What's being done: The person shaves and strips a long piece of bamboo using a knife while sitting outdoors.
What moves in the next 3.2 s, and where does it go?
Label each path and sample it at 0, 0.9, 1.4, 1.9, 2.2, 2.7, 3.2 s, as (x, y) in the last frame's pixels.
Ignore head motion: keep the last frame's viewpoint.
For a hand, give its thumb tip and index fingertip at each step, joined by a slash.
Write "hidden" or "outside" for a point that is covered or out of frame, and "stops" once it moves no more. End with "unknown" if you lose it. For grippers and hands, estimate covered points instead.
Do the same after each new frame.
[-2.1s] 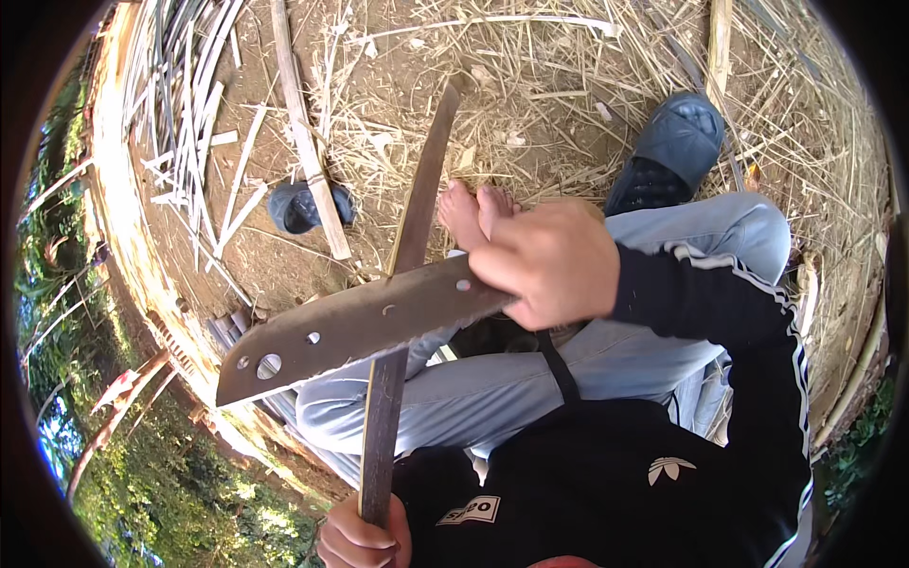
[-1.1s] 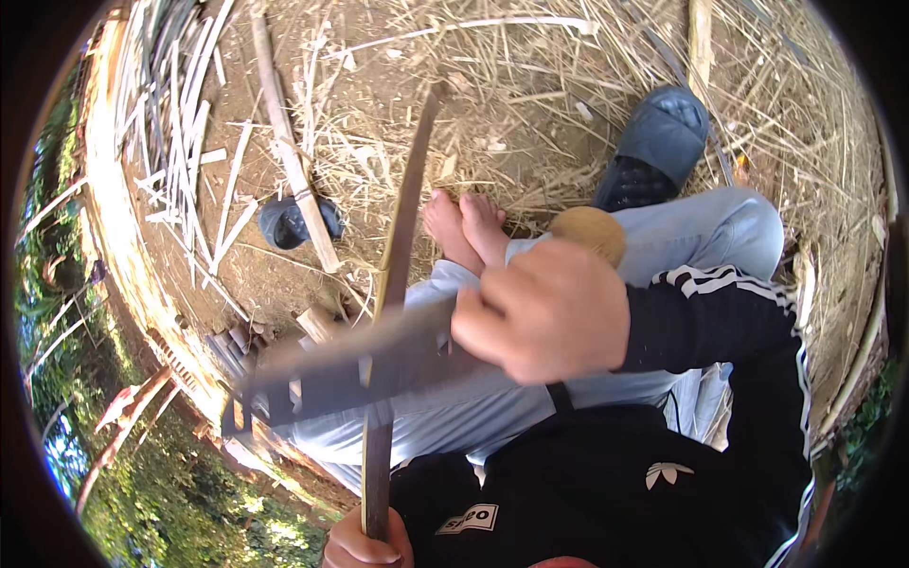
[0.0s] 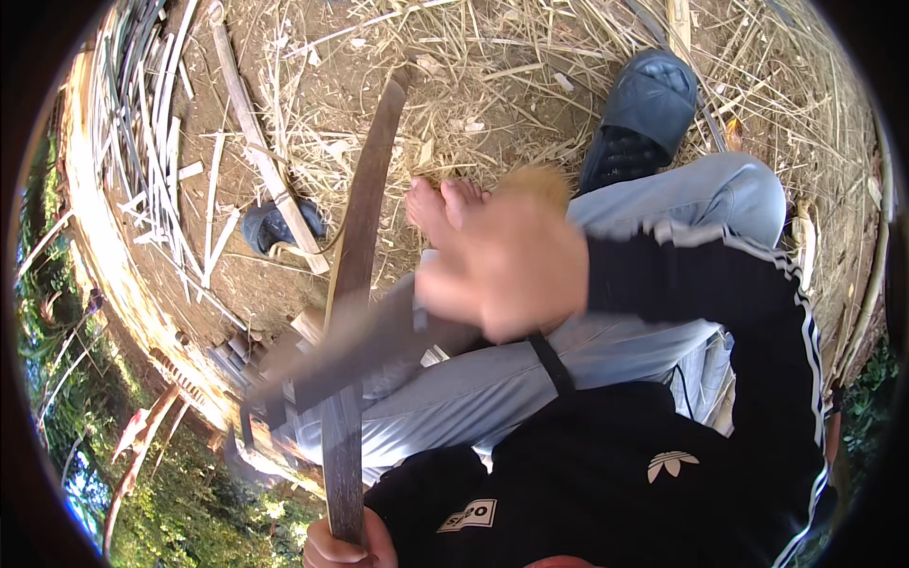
large knife with perforated blade and wooden handle: (391, 334) (431, 97) (406, 121) (386, 159) (369, 184) (417, 100) (415, 107)
flat bamboo strip with dark outer skin: (348, 291) (371, 288) (358, 286) (365, 290) (370, 291) (384, 286) (403, 274)
left hand: outside outside outside/(348, 555) outside/(357, 566) outside/(358, 567) outside/(362, 564) (339, 554)/(349, 552)
right hand: (470, 262)/(467, 244) (472, 116)/(479, 101) (456, 127)/(466, 119) (446, 142)/(447, 131) (433, 177)/(432, 162) (471, 104)/(475, 99) (462, 117)/(464, 105)

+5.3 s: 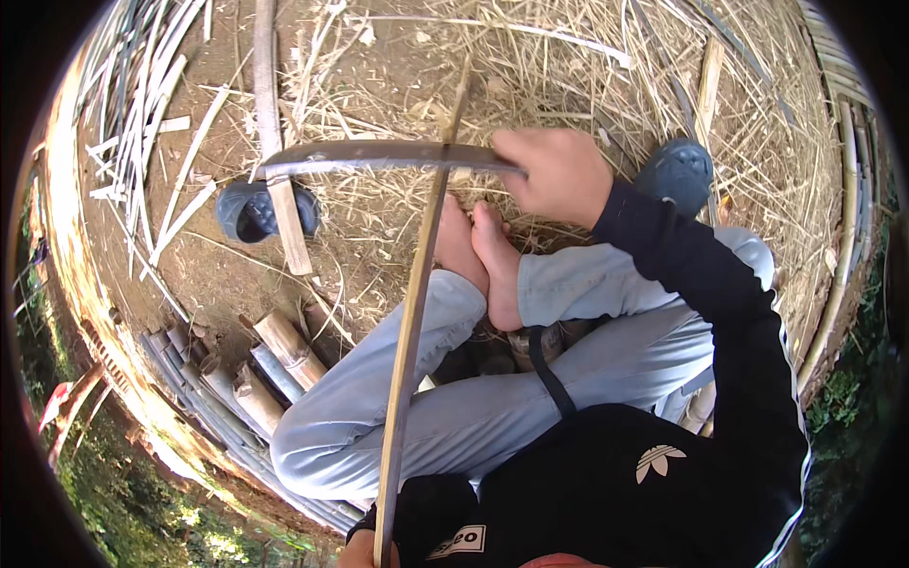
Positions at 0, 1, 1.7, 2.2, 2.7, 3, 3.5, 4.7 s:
large knife with perforated blade and wooden handle: (433, 155) (451, 102) (495, 115) (521, 123) stops
flat bamboo strip with dark outer skin: (415, 305) (406, 309) (284, 505) (395, 288) (466, 268) (512, 238) hidden (336, 373)
left hand: outside outside (255, 524)/(265, 506) (313, 402)/(331, 391) (572, 315)/(553, 313) (574, 324)/(554, 316) (539, 320)/(513, 302) (418, 329)/(397, 315)
right hand: (506, 192)/(507, 178) (499, 129)/(498, 116) (525, 95)/(540, 79) (489, 256)/(490, 244) (491, 234)/(491, 223) (505, 220)/(505, 209) (493, 205)/(489, 192) (510, 247)/(507, 243)

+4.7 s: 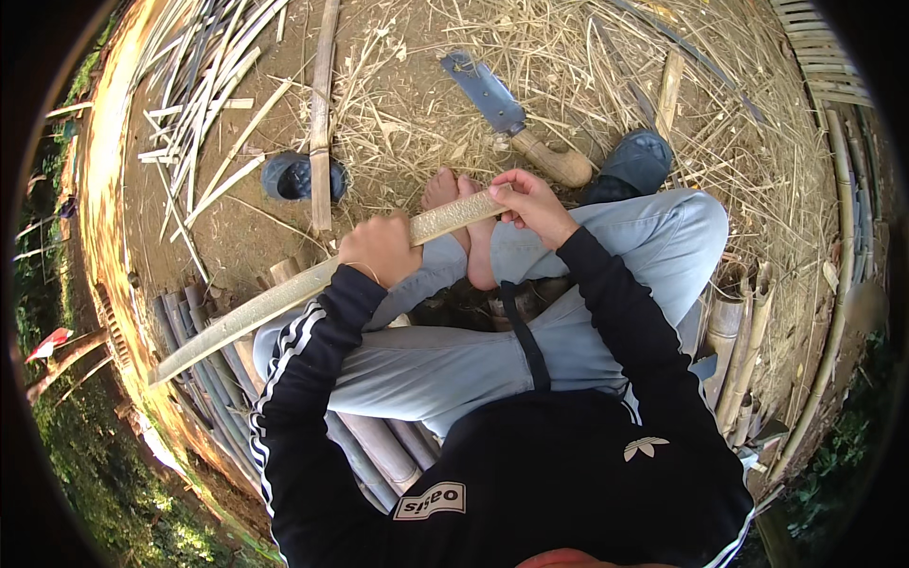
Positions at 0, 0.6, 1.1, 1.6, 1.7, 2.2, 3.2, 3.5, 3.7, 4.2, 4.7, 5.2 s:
flat bamboo strip with dark outer skin: (334, 271) (368, 235) (393, 221) (395, 210) (398, 214) (399, 220) (387, 198) (392, 114) (396, 91) (312, 193) (284, 192) (284, 179)
left hand: (409, 245)/(395, 235) (420, 234)/(396, 218) (404, 232)/(380, 220) (396, 225)/(369, 215) (399, 225)/(373, 216) (406, 231)/(379, 222) (394, 203)/(374, 175) (341, 180)/(332, 177) (286, 160)/(289, 158) (141, 238)/(169, 183) (136, 282)/(157, 207) (208, 203)/(206, 184)
right hand: (490, 191)/(490, 192) (497, 180)/(493, 183) (466, 181)/(468, 185) (460, 181)/(464, 188) (463, 183)/(465, 188) (473, 180)/(472, 193) (487, 147)/(473, 164) (501, 135)/(486, 141) (513, 129)/(496, 130) (559, 139)/(526, 144) (574, 136)/(558, 140) (599, 138)/(597, 140)

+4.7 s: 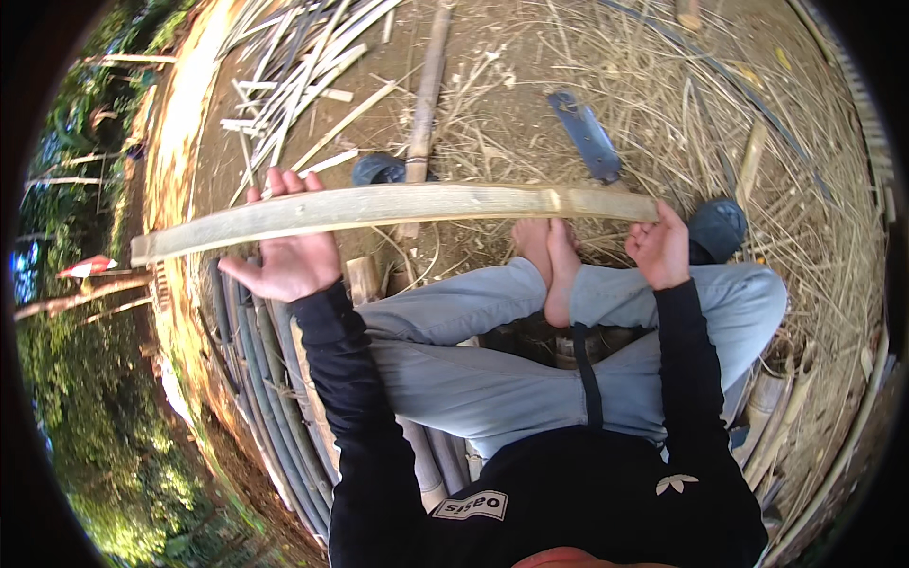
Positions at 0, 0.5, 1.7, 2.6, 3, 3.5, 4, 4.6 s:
large knife with perforated blade and wooden handle: (602, 162) (602, 162) (535, 144) (535, 218) (536, 220) (489, 332) (544, 199) (499, 249)
flat bamboo strip with dark outer skin: (398, 203) (393, 188) (423, 284) (506, 291) (504, 278) (493, 267) (510, 282) (503, 267)
left hand: (223, 251)/(260, 184) (319, 195)/(319, 176) (358, 453)/(391, 396) (489, 475)/(471, 450) (487, 459)/(461, 460) (474, 464)/(454, 445) (494, 465)/(464, 445) (472, 444)/(454, 440)
right hand: (664, 200)/(649, 202) (685, 204)/(682, 206) (571, 202)/(587, 193) (598, 267)/(593, 245) (596, 261)/(600, 242) (580, 306)/(587, 284) (597, 251)/(600, 231) (569, 264)/(570, 246)

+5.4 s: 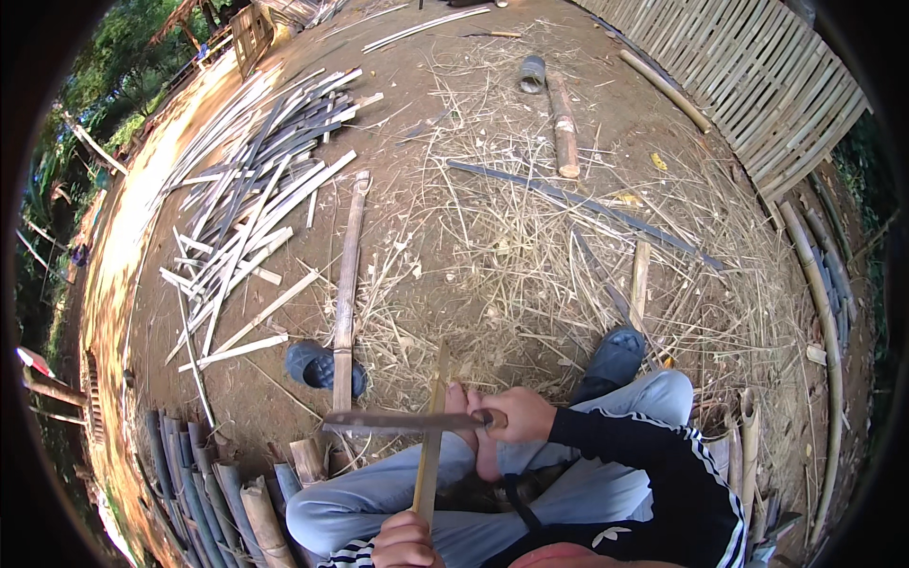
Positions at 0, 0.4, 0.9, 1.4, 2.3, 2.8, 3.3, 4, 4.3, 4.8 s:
large knife with perforated blade and wooden handle: (430, 422) (426, 395) (450, 382) (427, 420) (404, 418) (470, 359) (492, 339) (511, 330) stops
flat bamboo strip with dark outer skin: (429, 461) (410, 497) (419, 497) (404, 494) (458, 442) (294, 463) (243, 476) (272, 451) (289, 440) (288, 428)
left hand: outside outside outside outside (413, 512)/(410, 518) (226, 503)/(246, 475) (217, 486)/(221, 461) (237, 468)/(230, 455) (215, 503)/(213, 485) (233, 473)/(237, 455)
right hand: (487, 421)/(489, 408) (491, 411)/(497, 398) (496, 410)/(504, 396) (485, 422)/(490, 411) (464, 427)/(465, 413) (505, 392)/(513, 373) (511, 364)/(516, 366) (517, 355)/(521, 357) (516, 359)/(521, 358) (517, 363)/(523, 358)

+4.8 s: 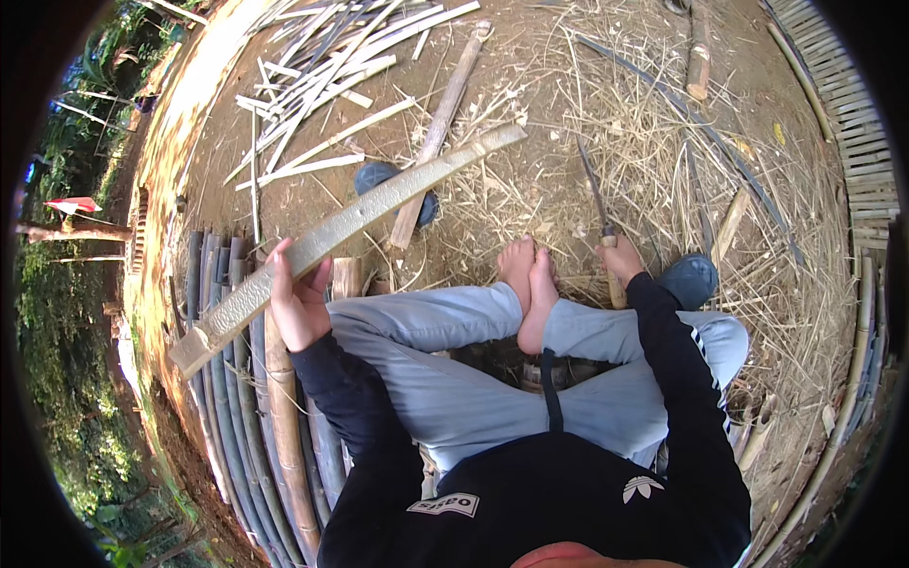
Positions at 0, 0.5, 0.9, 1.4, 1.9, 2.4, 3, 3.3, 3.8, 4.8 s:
large knife with perforated blade and wooden handle: (601, 210) (596, 219) (580, 212) (585, 217) (574, 221) (584, 224) (579, 215) (580, 208) (591, 207) outside
flat bamboo strip with dark outer skin: (348, 223) (323, 238) (232, 41) hidden hidden hidden hidden hidden hidden hidden
wide tan split bamboo slat: (436, 132) (436, 132) (436, 132) (446, 123) (435, 120) (456, 112) (334, 85) (312, 76) (346, 61) (382, 30)
left hand: (269, 261)/(280, 244) (184, 368)/(195, 338) (232, 133)/(202, 133) (413, 239)/(376, 224) (419, 246)/(385, 230) (406, 194)/(409, 193) (106, 103)/(107, 98) unknown
right hand: (593, 247)/(600, 246) (586, 251)/(595, 240) (583, 250)/(595, 243) (581, 264)/(598, 254) (585, 265)/(596, 256) (578, 261)/(592, 250) (580, 258)/(600, 238) (575, 236)/(580, 237) (586, 235)/(589, 239) (590, 168)/(600, 47)

